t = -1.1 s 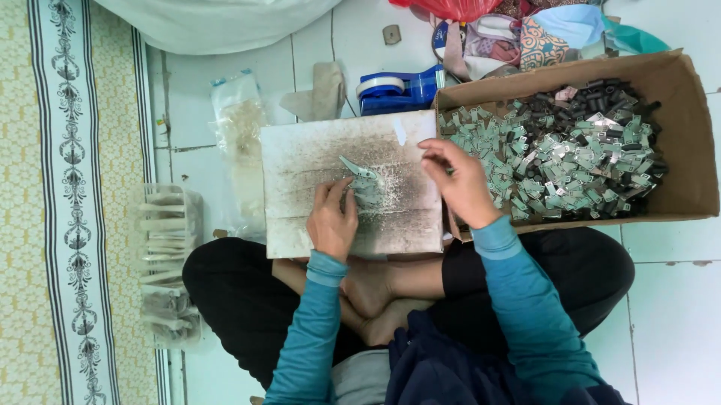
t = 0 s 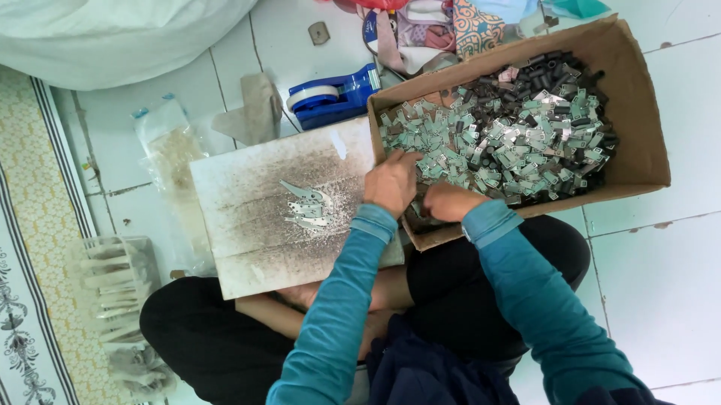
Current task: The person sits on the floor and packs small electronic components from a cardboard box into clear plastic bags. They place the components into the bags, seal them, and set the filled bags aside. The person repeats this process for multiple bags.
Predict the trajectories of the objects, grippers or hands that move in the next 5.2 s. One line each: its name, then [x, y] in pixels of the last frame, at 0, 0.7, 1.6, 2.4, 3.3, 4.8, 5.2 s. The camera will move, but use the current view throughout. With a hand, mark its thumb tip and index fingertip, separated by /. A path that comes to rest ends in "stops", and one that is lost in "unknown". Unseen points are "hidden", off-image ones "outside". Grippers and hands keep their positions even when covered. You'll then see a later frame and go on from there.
clear plastic bag: hidden hidden hidden hidden [172, 228] [147, 279] [139, 253]
small flat metal plate: hidden hidden [429, 165] [354, 200] hidden hidden hidden
left hand: [413, 168]/[424, 158] [412, 163]/[422, 155] [414, 156]/[415, 141] [342, 201]/[339, 196] [170, 256]/[168, 242] [91, 276]/[88, 263] [132, 268]/[87, 247]
right hand: [437, 207]/[428, 209] [446, 183]/[446, 187] [438, 164]/[432, 159] [361, 204]/[352, 195] [201, 246]/[194, 246] [177, 243]/[182, 239] [166, 261]/[169, 258]

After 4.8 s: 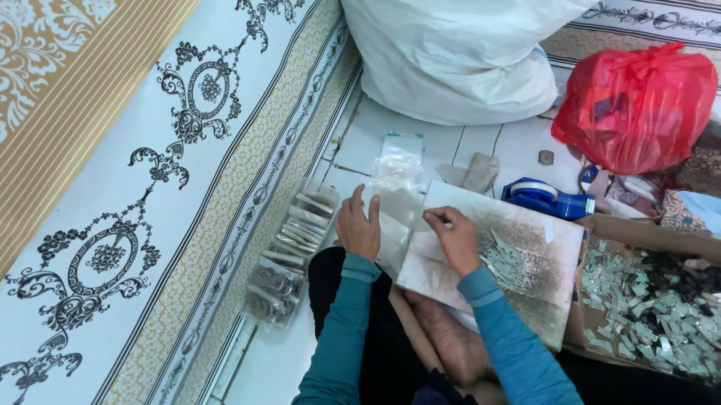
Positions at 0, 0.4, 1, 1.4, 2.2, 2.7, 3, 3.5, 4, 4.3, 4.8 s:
clear plastic bag: [393, 223] [449, 201] [515, 219] [513, 217] [522, 215] [507, 208] [499, 219] [513, 223] [522, 216] [498, 224] [499, 226]
elongated flat metal piece: hidden hidden hidden hidden hidden hidden [512, 252] [537, 213] hidden hidden hidden
left hand: [374, 198]/[363, 190] [453, 206]/[438, 179] [494, 219]/[517, 209] [489, 220]/[508, 195] [496, 213]/[515, 189] [484, 208]/[502, 180] [474, 218]/[489, 191] [491, 218]/[505, 191] [494, 217]/[513, 183] [478, 220]/[488, 195] [481, 224]/[490, 196]
right hand: [426, 214]/[425, 214] [456, 217]/[457, 216] [548, 203]/[544, 207] [489, 239]/[499, 233] [564, 198]/[572, 186] [504, 256]/[504, 248] [510, 254]/[514, 249] [553, 212]/[561, 199] [509, 252]/[513, 247] [500, 257]/[503, 254] [494, 248]/[500, 243]

